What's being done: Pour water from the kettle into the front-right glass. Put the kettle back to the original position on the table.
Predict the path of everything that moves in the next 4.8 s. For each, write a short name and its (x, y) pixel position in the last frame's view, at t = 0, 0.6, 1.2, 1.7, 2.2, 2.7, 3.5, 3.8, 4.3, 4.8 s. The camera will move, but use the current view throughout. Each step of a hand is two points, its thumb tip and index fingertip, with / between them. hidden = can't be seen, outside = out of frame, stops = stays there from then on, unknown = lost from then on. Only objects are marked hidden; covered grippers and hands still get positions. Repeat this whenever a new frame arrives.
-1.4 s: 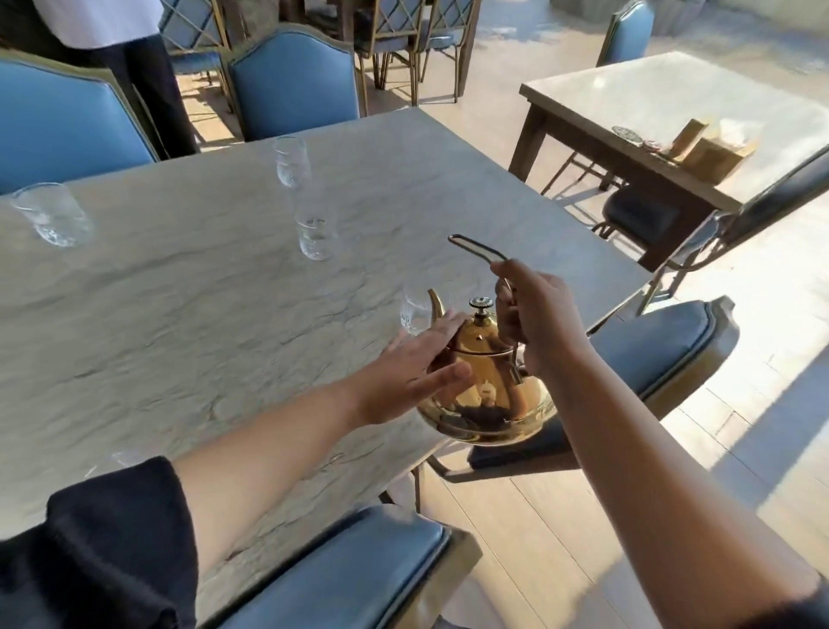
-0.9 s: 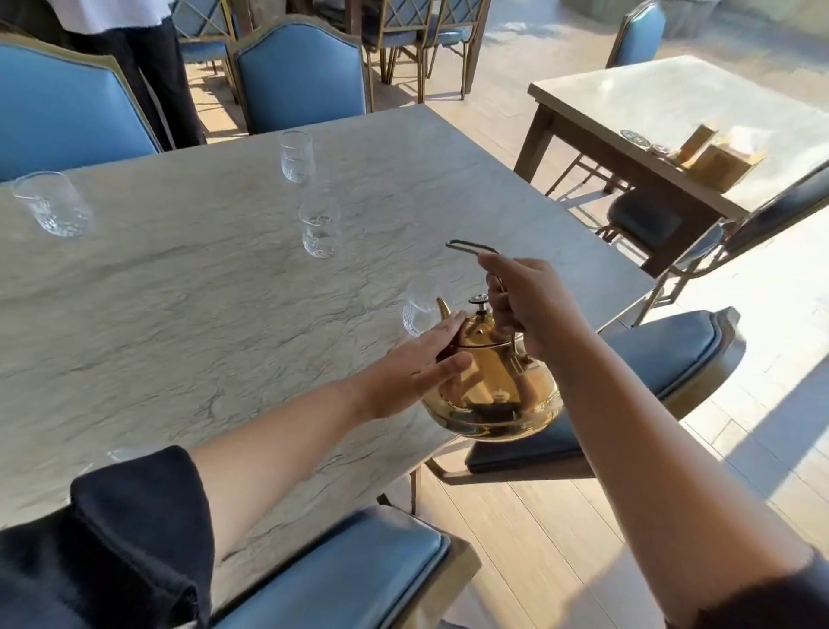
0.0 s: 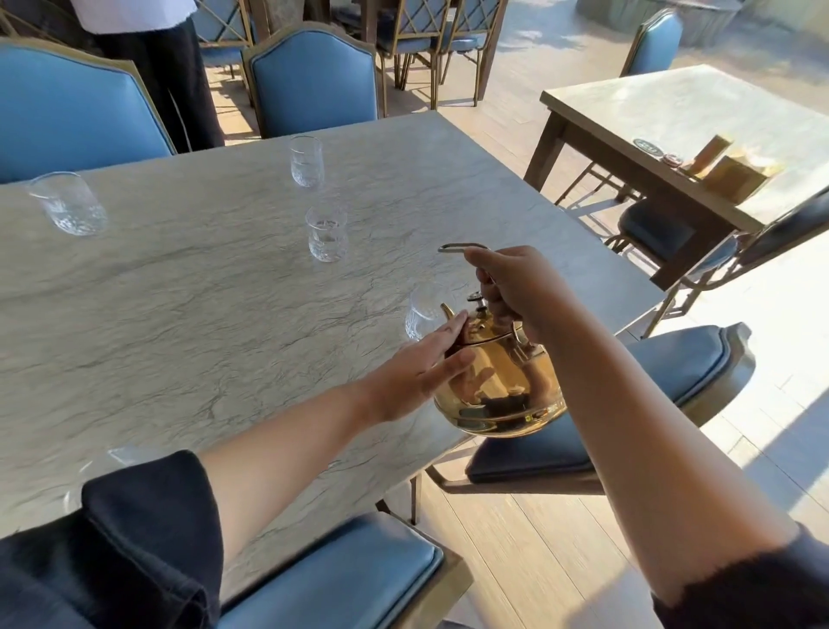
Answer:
gold metal kettle: (497, 374) (498, 371) (500, 367) (502, 367) (501, 373) (494, 389) (549, 520) outside outside hidden
left hand: (480, 351)/(471, 311) (476, 348)/(471, 308) (478, 343)/(467, 306) (480, 342)/(468, 306) (480, 349)/(472, 310) (484, 370)/(473, 318) (556, 516)/(560, 381) outside/(655, 581) outside unknown
right hand: (466, 252)/(478, 281) (459, 251)/(473, 278) (458, 247)/(471, 276) (458, 248)/(473, 276) (462, 250)/(475, 280) (484, 263)/(498, 307) (656, 366)/(657, 467) outside unknown

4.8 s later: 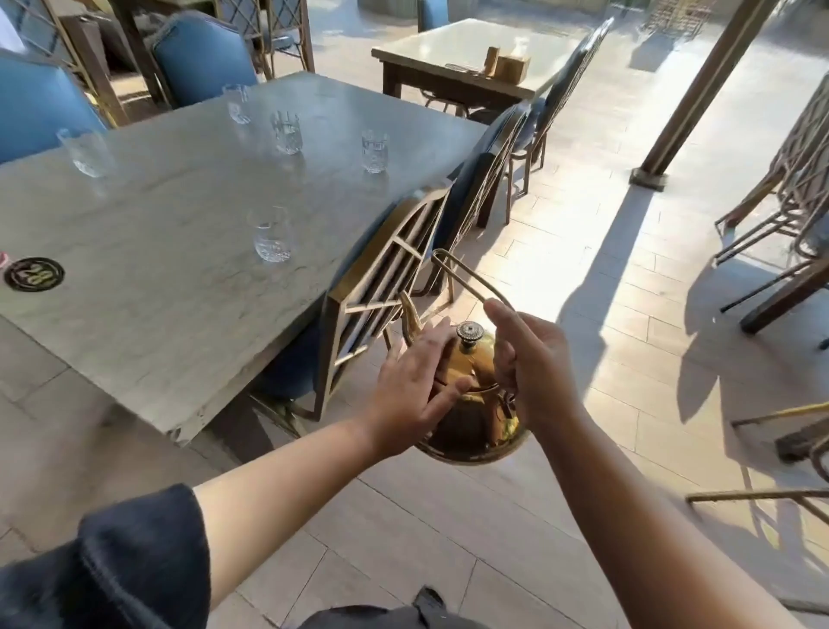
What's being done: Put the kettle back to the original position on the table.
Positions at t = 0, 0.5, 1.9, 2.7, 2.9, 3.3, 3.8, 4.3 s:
gold metal kettle: (469, 396) (248, 420) (117, 180) (201, 154) (211, 155) (218, 159) stops
left hand: (469, 375)/(457, 317) (231, 396)/(248, 331) (114, 168)/(133, 139) (198, 146)/(212, 124) (209, 148)/(225, 129) (214, 153)/(228, 130) (210, 149)/(217, 121) (145, 120)/(160, 93)
right hand: (489, 305)/(504, 353) (239, 315)/(239, 370) (91, 104)/(100, 134) (189, 96)/(193, 117) (199, 97)/(199, 118) (210, 108)/(209, 127) (206, 114)/(212, 128) (162, 93)/(200, 90)

